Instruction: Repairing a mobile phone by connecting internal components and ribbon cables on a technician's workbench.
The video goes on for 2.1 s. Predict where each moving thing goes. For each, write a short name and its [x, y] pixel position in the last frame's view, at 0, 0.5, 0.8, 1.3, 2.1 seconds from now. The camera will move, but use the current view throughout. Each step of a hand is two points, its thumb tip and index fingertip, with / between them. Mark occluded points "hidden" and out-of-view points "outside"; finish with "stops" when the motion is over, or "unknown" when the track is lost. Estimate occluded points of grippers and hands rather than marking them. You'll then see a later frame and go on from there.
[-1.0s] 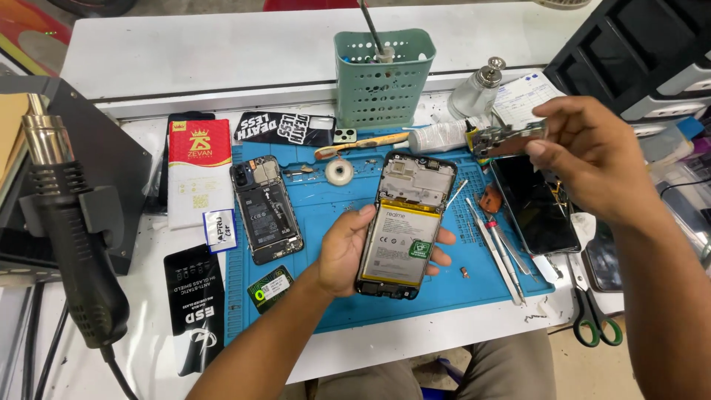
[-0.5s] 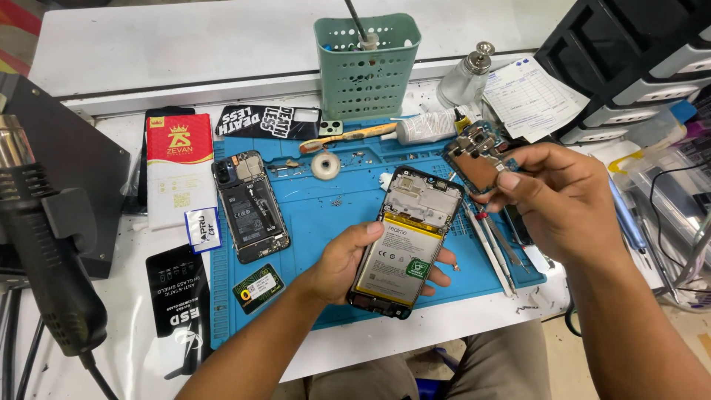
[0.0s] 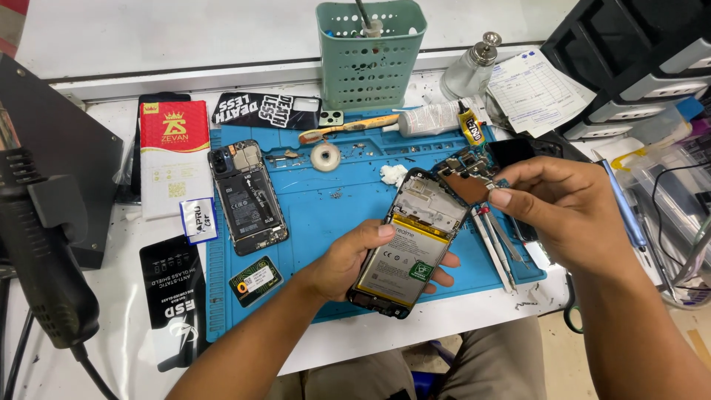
opened Realme phone with silver battery: [408, 244] [407, 247] [407, 249] [407, 255] [406, 260]
phone motherboard with copper foil: [468, 178] [450, 197] [446, 205] [432, 216] [431, 220]
left hand: [394, 229]/[446, 237] [396, 234]/[445, 234] [397, 234]/[447, 235] [390, 210]/[452, 230] [406, 217]/[447, 238]
right hand: [494, 198]/[498, 185] [482, 212]/[484, 205] [479, 217]/[475, 210] [467, 226]/[463, 217] [462, 231]/[459, 215]

